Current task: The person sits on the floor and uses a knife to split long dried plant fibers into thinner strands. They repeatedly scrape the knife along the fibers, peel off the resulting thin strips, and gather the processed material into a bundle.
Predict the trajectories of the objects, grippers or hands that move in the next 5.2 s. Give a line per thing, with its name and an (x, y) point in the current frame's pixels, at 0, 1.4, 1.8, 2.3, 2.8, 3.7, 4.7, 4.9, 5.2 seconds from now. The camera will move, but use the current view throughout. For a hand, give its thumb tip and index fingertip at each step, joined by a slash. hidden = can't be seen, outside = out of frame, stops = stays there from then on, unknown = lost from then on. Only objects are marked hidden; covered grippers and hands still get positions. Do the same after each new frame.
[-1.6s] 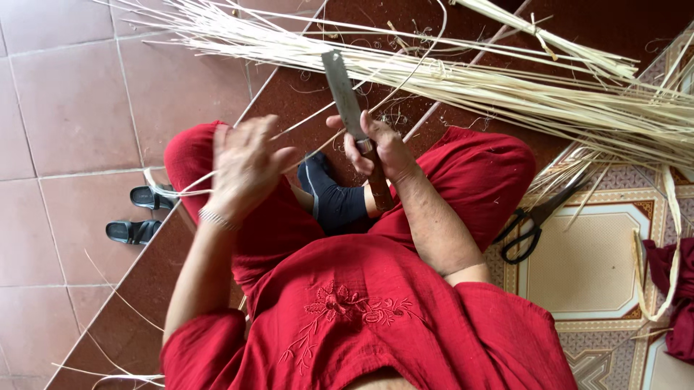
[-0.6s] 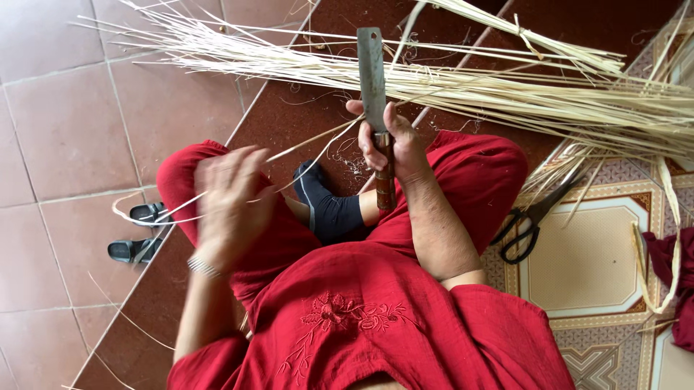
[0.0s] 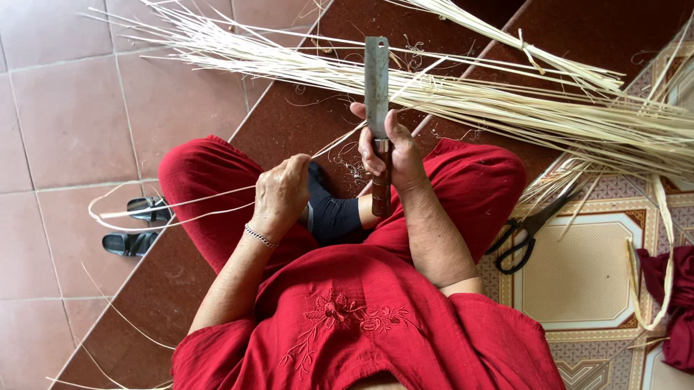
wooden-handled knife: (378, 125) (437, 106) (394, 124) (410, 121) (407, 128) (407, 141) (425, 141) (437, 138) (489, 131)
long thin fiber strand: (256, 186) (210, 202) (211, 205) (186, 211) outside (246, 304) hidden hidden hidden
small bundle of split fibers: outside outside outside outside outside (279, 321) (270, 306) (246, 328) (152, 345)
left hand: (308, 164)/(309, 159) (270, 149)/(268, 145) (269, 150)/(267, 145) (237, 151)/(239, 152) (45, 346)/(48, 346) (278, 246)/(273, 247) (283, 240)/(280, 240) (254, 237)/(255, 237) (186, 205)/(195, 202)
right hand: (396, 111)/(353, 107) (467, 88)/(430, 72) (412, 131)/(416, 78) (418, 96)/(415, 77) (436, 96)/(426, 88) (439, 84)/(415, 84) (468, 89)/(440, 87) (475, 93)/(453, 90) (533, 107)/(503, 92)

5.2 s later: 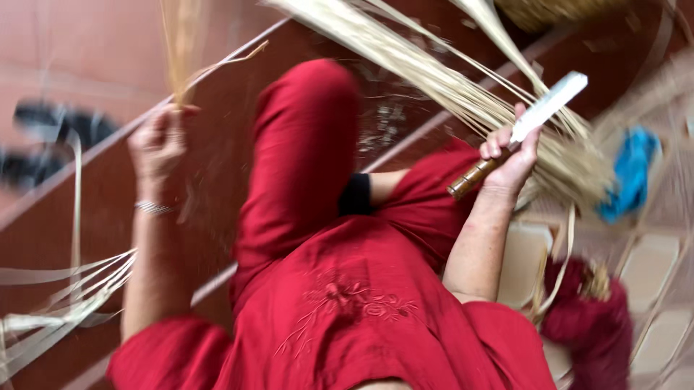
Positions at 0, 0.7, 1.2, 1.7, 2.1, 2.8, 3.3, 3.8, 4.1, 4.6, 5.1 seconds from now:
wooden-handled knife: (517, 136) (523, 234) (510, 227) (542, 239) stops
small bundle of split fibers: (125, 265) (470, 81) (508, 90) (482, 107) (491, 130) (502, 133) (508, 134) (497, 147) (507, 152) (534, 151) (563, 149)
left hand: (183, 109)/(195, 109) (488, 17)/(483, 27) (506, 84)/(503, 88) (504, 113)/(507, 110) (493, 139)/(492, 134) (501, 143)/(501, 136) (496, 140)/(498, 135) (502, 152)/(501, 148) (490, 154)/(490, 149) (476, 125)/(479, 123) (494, 106)/(485, 111)
right hand: (546, 129)/(523, 109) (506, 238)/(538, 234) (490, 234)/(521, 230) (548, 207)/(552, 180) (585, 163)/(573, 150) (609, 180)/(604, 149) (577, 179)/(570, 149) (555, 162)/(553, 154) (563, 167)/(551, 161) (568, 207)/(560, 198) (547, 263)/(559, 262)

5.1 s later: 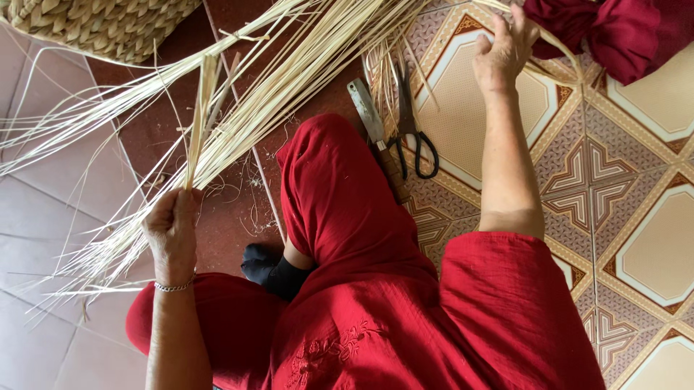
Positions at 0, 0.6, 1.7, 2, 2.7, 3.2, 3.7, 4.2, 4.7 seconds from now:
small bundle of split fibers: (179, 222) (182, 222) (189, 227) (174, 233) (187, 228) (164, 234) (202, 220) (196, 220) (189, 225)
short fiber tying strip: hidden (392, 68) (274, 177) (215, 201) (239, 194) (199, 191) (203, 169) (192, 174) (196, 186)
left hand: (185, 193)/(195, 193) (190, 194)/(200, 190) (197, 191)/(199, 199) (180, 190)/(188, 192) (200, 190)/(196, 197) (162, 195)/(170, 200) (200, 188)/(205, 177) (202, 186)/(195, 174) (205, 188)/(205, 187)
right hand: (484, 39)/(489, 23) (377, 60)/(384, 66) (223, 198)/(224, 196) (202, 192)/(203, 201) (208, 183)/(212, 185) (223, 189)/(224, 191) (227, 164)/(225, 165) (220, 181)/(217, 182) (193, 198)/(195, 190)

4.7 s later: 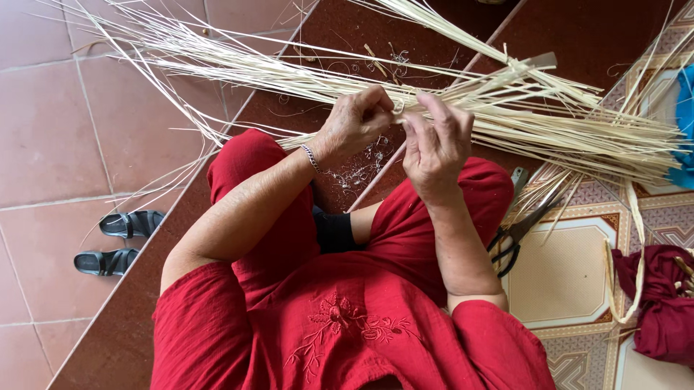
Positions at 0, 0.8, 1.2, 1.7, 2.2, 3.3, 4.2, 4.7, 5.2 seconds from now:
small bundle of split fibers: (352, 121) (349, 127) (342, 116) (354, 123) (356, 137) (357, 139) (387, 152) (441, 179) (467, 189)
short fiber tying strip: (398, 107) (409, 132) (392, 83) (388, 89) (383, 105) (388, 117) (424, 176) (464, 206) (476, 212)
left hand: (387, 112)/(385, 111) (395, 131)/(399, 121) (378, 100)/(376, 99) (383, 115)/(381, 112) (383, 115)/(385, 109) (383, 107)/(379, 103) (417, 151)/(417, 145) (461, 134)/(464, 130) (485, 105)/(483, 106)
right hand: (402, 116)/(408, 113) (400, 110)/(403, 107) (472, 94)/(478, 90) (382, 134)/(393, 108) (404, 122)/(398, 116) (401, 122)/(394, 125) (446, 145)/(443, 131) (511, 191)/(499, 189) (521, 198)/(511, 193)

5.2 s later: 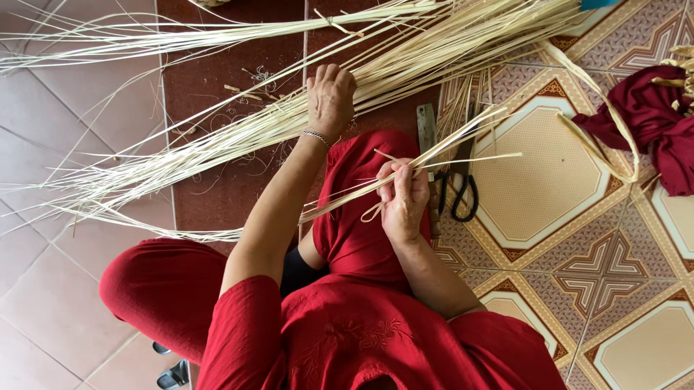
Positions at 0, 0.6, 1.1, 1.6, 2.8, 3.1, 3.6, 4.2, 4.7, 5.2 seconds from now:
small bundle of split fibers: (352, 195) (348, 195) (346, 199) (350, 206) (366, 197) (367, 199) (366, 206) (370, 203) (367, 204) (364, 205)
short fiber tying strip: (375, 209) (387, 201) (386, 204) (394, 206) (406, 210) (405, 212) (408, 217) (404, 221) stops
pale fiber strand: (338, 92) (290, 178) (272, 193) (270, 206) hidden hidden hidden hidden hidden hidden
pale fiber strand: hidden hidden hidden hidden (336, 130) (334, 136) (298, 181) hidden hidden hidden
left hand: (349, 81)/(349, 83) (284, 181)/(284, 176) (266, 198)/(266, 198) (263, 205)/(261, 204) (338, 138)/(339, 131) (340, 131)/(342, 132) (292, 187)/(298, 181) (322, 138)/(330, 131) (325, 127)/(323, 129) (319, 121)/(319, 124)
right hand: (408, 168)/(397, 168) (426, 148)/(410, 134) (425, 152)/(414, 142) (429, 155)/(417, 156) (446, 165)/(433, 164) (444, 164)/(432, 163) (440, 163)/(427, 153) (444, 175)/(431, 174) stops

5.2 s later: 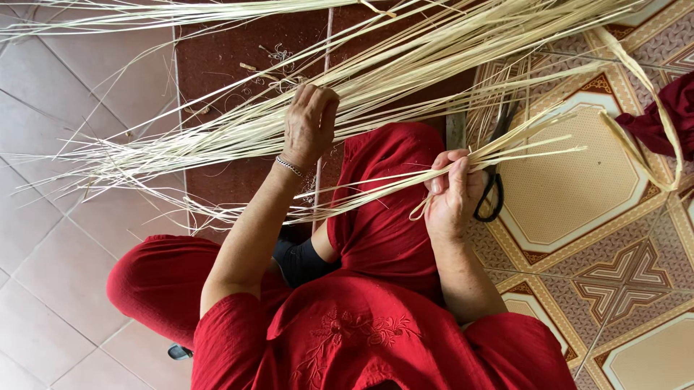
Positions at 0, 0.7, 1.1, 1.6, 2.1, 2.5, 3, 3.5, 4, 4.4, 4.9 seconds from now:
small bundle of split fibers: (380, 192) (379, 188) (373, 168) (375, 166) (373, 171) (367, 174) (365, 171) (368, 177) (374, 185) (378, 182) (374, 186)
short fiber tying strip: (420, 208) (421, 205) (417, 192) (417, 191) (419, 195) (414, 199) (408, 197) (411, 200) stops
pale fiber strand: (331, 106) (326, 135) (313, 173) (294, 187) (288, 191) (283, 201) (269, 206) (270, 203) hidden hidden hidden
left hand: (334, 98)/(334, 101) (315, 137)/(326, 136) (306, 179)/(312, 172) (282, 190)/(287, 183) (276, 194)/(280, 184) (273, 202)/(278, 194) (257, 206)/(260, 200) (260, 199)/(262, 188) (340, 88)/(340, 87) (346, 84)/(343, 86) (341, 89)/(341, 89)
right hand: (466, 159)/(451, 159) (458, 144)/(446, 133) (453, 127)/(443, 114) (452, 129)/(444, 113) (455, 131)/(445, 128) (441, 129)/(429, 130) (438, 128)/(427, 121) (446, 137)/(435, 134) (452, 150)/(445, 148) stops

